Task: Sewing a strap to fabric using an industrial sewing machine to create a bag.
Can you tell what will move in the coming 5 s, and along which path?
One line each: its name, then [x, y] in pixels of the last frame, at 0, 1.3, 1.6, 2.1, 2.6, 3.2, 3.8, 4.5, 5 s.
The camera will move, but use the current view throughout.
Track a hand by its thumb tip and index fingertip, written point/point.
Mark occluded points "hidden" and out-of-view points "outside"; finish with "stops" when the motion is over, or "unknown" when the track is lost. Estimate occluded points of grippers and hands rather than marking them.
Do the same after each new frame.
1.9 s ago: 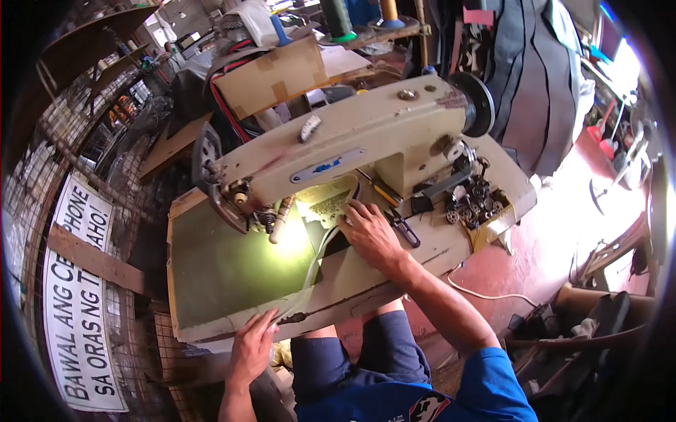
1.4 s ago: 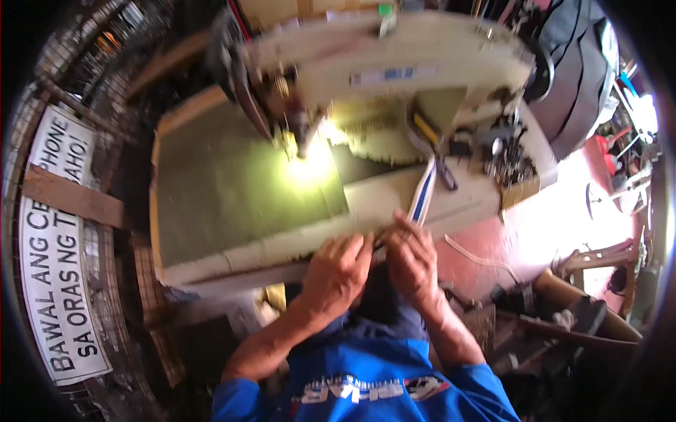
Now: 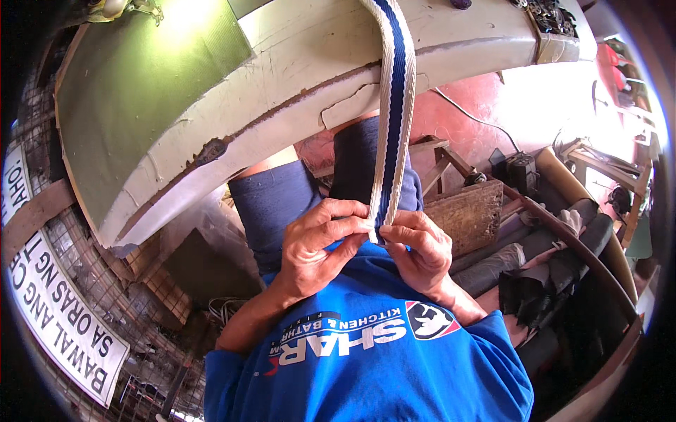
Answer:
white and blue striped strap: [397, 84] [402, 85] [401, 77] [384, 75] [359, 38] outside outside outside outside
olive green fabric panel: [143, 100] [143, 100] [143, 100] [143, 100] [143, 100] [143, 100] [143, 100] [124, 82] [133, 87]
left hand: [365, 238]/[369, 221] [366, 235]/[334, 196] [360, 225]/[333, 190] [356, 220]/[344, 202] [321, 237]/[331, 227] [278, 224]/[269, 201] [188, 118]/[195, 117] [157, 80]/[146, 60] [160, 96]/[152, 71]
right hand: [385, 239]/[384, 230] [376, 234]/[392, 226] [374, 227]/[399, 221] [370, 218]/[397, 207] [341, 253]/[366, 206] [290, 209]/[286, 194] [201, 105]/[200, 90] [198, 38]/[188, 38] [169, 34]/[183, 30]

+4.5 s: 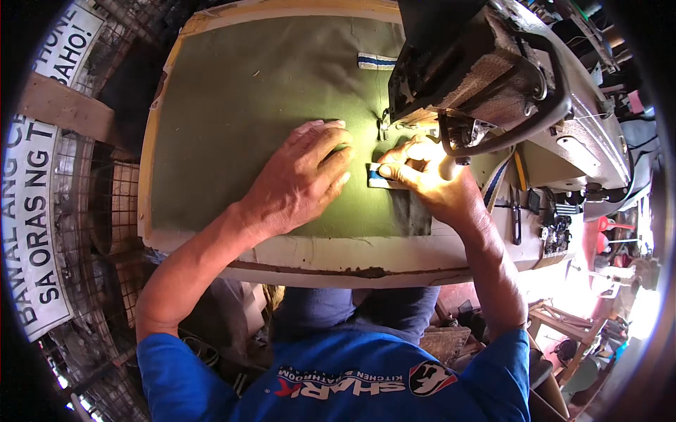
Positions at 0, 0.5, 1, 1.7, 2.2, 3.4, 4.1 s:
white and blue striped strap: [494, 181] [494, 181] [495, 181] [500, 179] [498, 179] [503, 180] [507, 166]
olive green fabric panel: [280, 121] [286, 136] [289, 132] [298, 134] [298, 135] [296, 135] [295, 122]
left hand: [342, 175]/[349, 153] [337, 190]/[352, 171] [336, 192]/[366, 169] [357, 178]/[367, 168] [357, 176]/[372, 163] [356, 194]/[381, 171] [359, 196]/[372, 147]
right hand: [394, 178]/[384, 168] [382, 157]/[382, 155] [382, 155]/[380, 155] [400, 171]/[406, 165] [393, 169]/[392, 156] [402, 186]/[393, 171] [412, 174]/[408, 164]

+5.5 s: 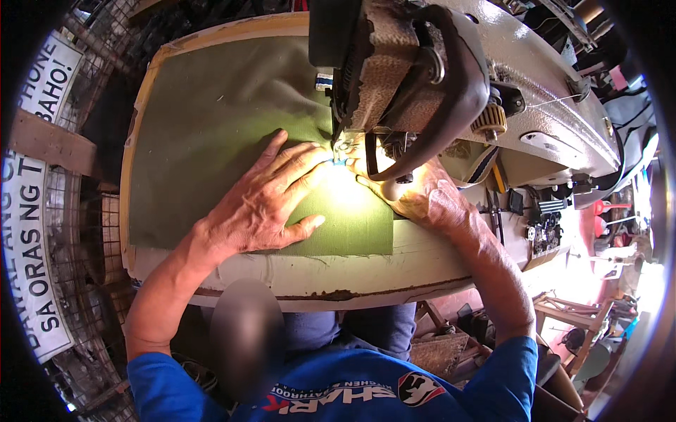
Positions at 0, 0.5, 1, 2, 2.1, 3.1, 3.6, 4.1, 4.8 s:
white and blue striped strap: [483, 166] [481, 167] [480, 165] [447, 179] [447, 178] [441, 176] [263, 86] [264, 69] [265, 75]
olive green fabric panel: [259, 142] [255, 140] [251, 139] [251, 136] [251, 135] [249, 136] [294, 236] stops
black sewing machine handwheel: [623, 174] [623, 174] [623, 174] [618, 158] [618, 158] [619, 169] stops
left hand: [317, 218]/[325, 168] [317, 213]/[326, 162] [318, 205]/[328, 155] [320, 200]/[333, 149] [319, 200]/[332, 148] [318, 191]/[332, 144] [344, 196]/[329, 167] [293, 174]/[321, 158] [307, 185]/[323, 160]
right hand: [375, 185]/[378, 177] [379, 191]/[380, 180] [378, 180]/[378, 167] [606, 114]/[604, 100] [607, 116]/[604, 100] [608, 184]/[599, 176] [553, 198]/[563, 190] [362, 185]/[354, 166] [365, 191]/[349, 176]

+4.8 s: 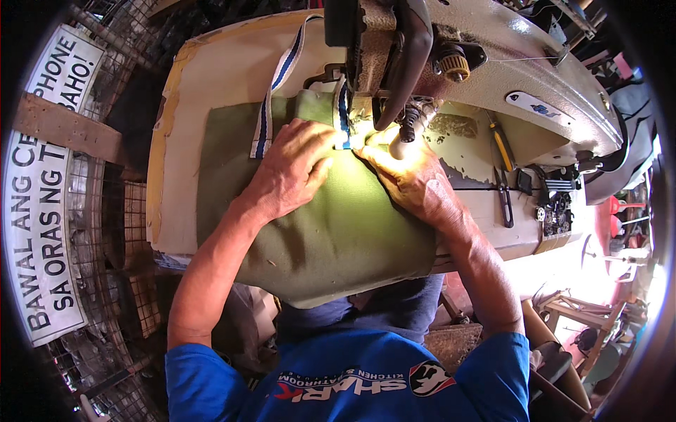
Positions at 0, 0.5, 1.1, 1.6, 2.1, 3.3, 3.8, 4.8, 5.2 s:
white and blue striped strap: [287, 63] [290, 62] [290, 60] [289, 54] [288, 53] [285, 56] [233, 121] [203, 137] [205, 134]
olive green fabric panel: [317, 206] [324, 204] [323, 191] [322, 190] [316, 193] [314, 201] [405, 223] [412, 193] [409, 195]
left hand: [326, 160]/[341, 137] [331, 168]/[348, 145] [328, 166]/[345, 135] [328, 163]/[345, 133] [328, 159]/[345, 129] [332, 153]/[342, 116] [356, 173]/[348, 150] [334, 150]/[343, 121] [334, 164]/[348, 144]
right hand: [379, 167]/[364, 152] [380, 169]/[366, 153] [442, 183]/[437, 162] [611, 89]/[608, 85] [614, 99]/[609, 85] [376, 298]/[376, 276] [519, 220]/[529, 201] [381, 171]/[366, 150] [376, 166]/[374, 155]

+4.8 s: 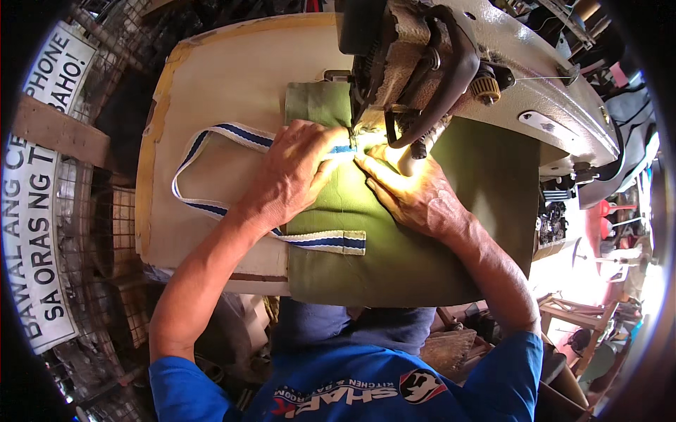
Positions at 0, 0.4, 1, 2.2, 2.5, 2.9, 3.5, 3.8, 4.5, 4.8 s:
white and blue striped strap: [195, 146] [198, 142] [196, 145] [193, 144] [194, 144] [192, 142] [193, 142] [203, 204] [338, 261] [357, 261]
olive green fabric panel: [412, 206] [410, 208] [404, 205] [410, 198] [406, 200] [403, 201] [413, 203] [382, 189] [328, 113] [323, 113]
left hand: [333, 161]/[343, 131] [332, 176]/[348, 155] [337, 181]/[345, 153] [338, 170]/[345, 136] [337, 172]/[347, 134] [334, 171]/[347, 136] [327, 104]/[341, 81] [312, 158]/[294, 113] [345, 186]/[345, 145] [349, 190]/[346, 146]
right hand: [380, 183]/[365, 161] [376, 179]/[373, 166] [477, 210]/[476, 190] [609, 121]/[606, 115] [609, 118]/[605, 109] [614, 136]/[610, 114] [504, 277]/[511, 264] [446, 186]/[436, 160] [393, 192]/[378, 172] [401, 180]/[395, 171]

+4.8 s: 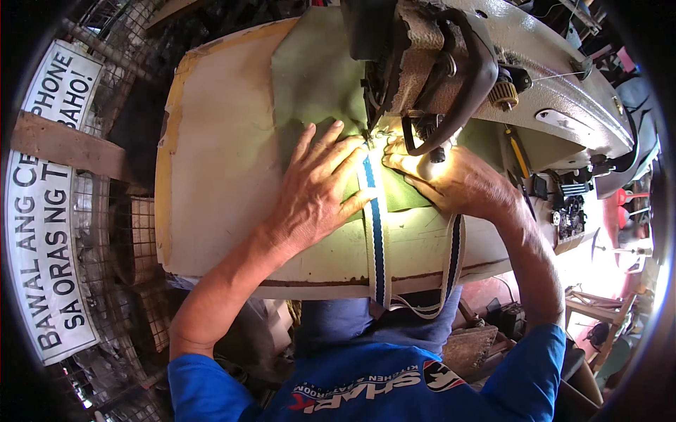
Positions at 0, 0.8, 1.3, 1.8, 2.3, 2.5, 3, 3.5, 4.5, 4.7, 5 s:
white and blue striped strap: [379, 264] [371, 252] [367, 262] [366, 266] [368, 263] [367, 266] [408, 264] [477, 153] stops
olive green fabric panel: [338, 116] [332, 104] [336, 108] [337, 98] [338, 96] [342, 102] [329, 113] [272, 158] [283, 142] [287, 143] [287, 149]
left hand: [369, 193]/[363, 149] [365, 204]/[361, 156] [360, 186]/[361, 139] [364, 182]/[361, 129] [364, 180]/[361, 124] [359, 175]/[360, 126] [337, 128]/[322, 87] [361, 188]/[360, 150] [363, 197]/[365, 156] stops
right hand: [420, 181]/[413, 171] [405, 197]/[408, 184] [412, 183]/[411, 172] [636, 153]/[634, 134] [633, 127]/[626, 114] [624, 160]/[628, 152] [461, 282]/[455, 264] [403, 197]/[398, 176] [399, 203]/[401, 172] [504, 199]/[525, 175] [544, 206]/[562, 192]

